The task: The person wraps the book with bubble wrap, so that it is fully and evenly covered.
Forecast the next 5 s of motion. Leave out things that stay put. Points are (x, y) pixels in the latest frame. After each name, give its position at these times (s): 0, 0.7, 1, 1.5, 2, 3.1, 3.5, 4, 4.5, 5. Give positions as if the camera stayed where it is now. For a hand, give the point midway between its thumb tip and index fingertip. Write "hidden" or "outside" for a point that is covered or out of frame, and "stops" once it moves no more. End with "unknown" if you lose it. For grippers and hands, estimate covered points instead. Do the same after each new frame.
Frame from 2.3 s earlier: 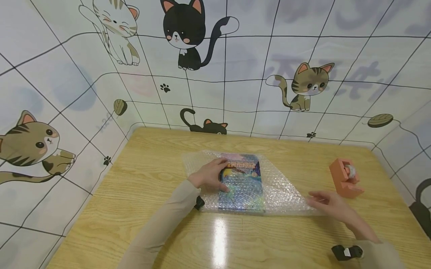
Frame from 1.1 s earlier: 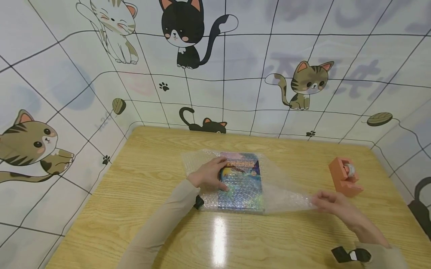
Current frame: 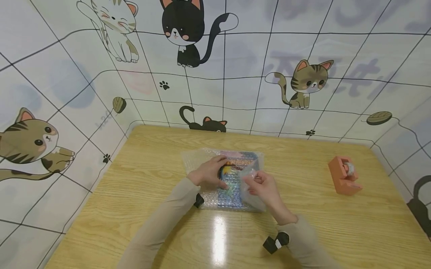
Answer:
right hand: (250, 180) (241, 186) (241, 191) (242, 193) (253, 181) (249, 184) (249, 185) (251, 179) stops

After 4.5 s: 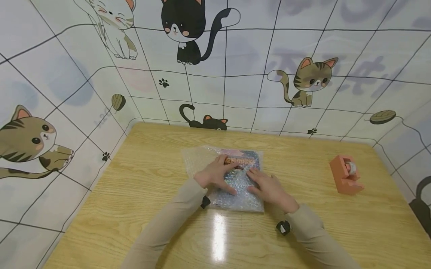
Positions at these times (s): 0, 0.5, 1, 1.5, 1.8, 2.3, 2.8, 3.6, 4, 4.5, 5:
clear bubble wrap sheet: (232, 180) (232, 180) (232, 180) (227, 180) (226, 181) (227, 180) (234, 181) (243, 180) stops
left hand: (240, 177) (240, 178) (239, 178) (209, 161) (190, 169) (195, 168) (222, 164) (243, 178) stops

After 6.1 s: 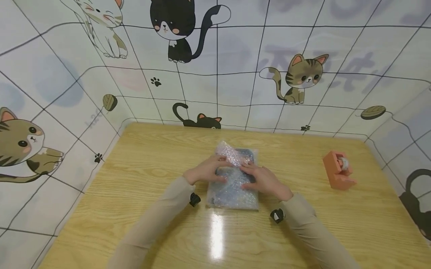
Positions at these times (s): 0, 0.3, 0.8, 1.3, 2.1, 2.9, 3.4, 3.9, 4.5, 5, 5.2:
right hand: (243, 177) (243, 177) (243, 177) (255, 169) (315, 161) (358, 173) (350, 172) (360, 170) (354, 159) stops

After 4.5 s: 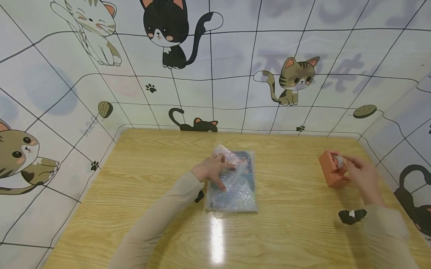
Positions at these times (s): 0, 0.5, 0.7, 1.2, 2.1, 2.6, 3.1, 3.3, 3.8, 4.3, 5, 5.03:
right hand: (348, 158) (348, 163) (349, 161) (347, 165) (349, 158) (343, 154) (342, 155) (341, 155) stops

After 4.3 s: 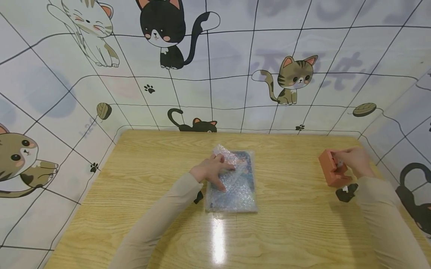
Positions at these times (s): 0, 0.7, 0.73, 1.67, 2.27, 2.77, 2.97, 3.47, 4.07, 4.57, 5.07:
right hand: (339, 157) (338, 155) (338, 155) (340, 154) (344, 158) (343, 164) (344, 165) (347, 162) (342, 161) (344, 159) (346, 160)

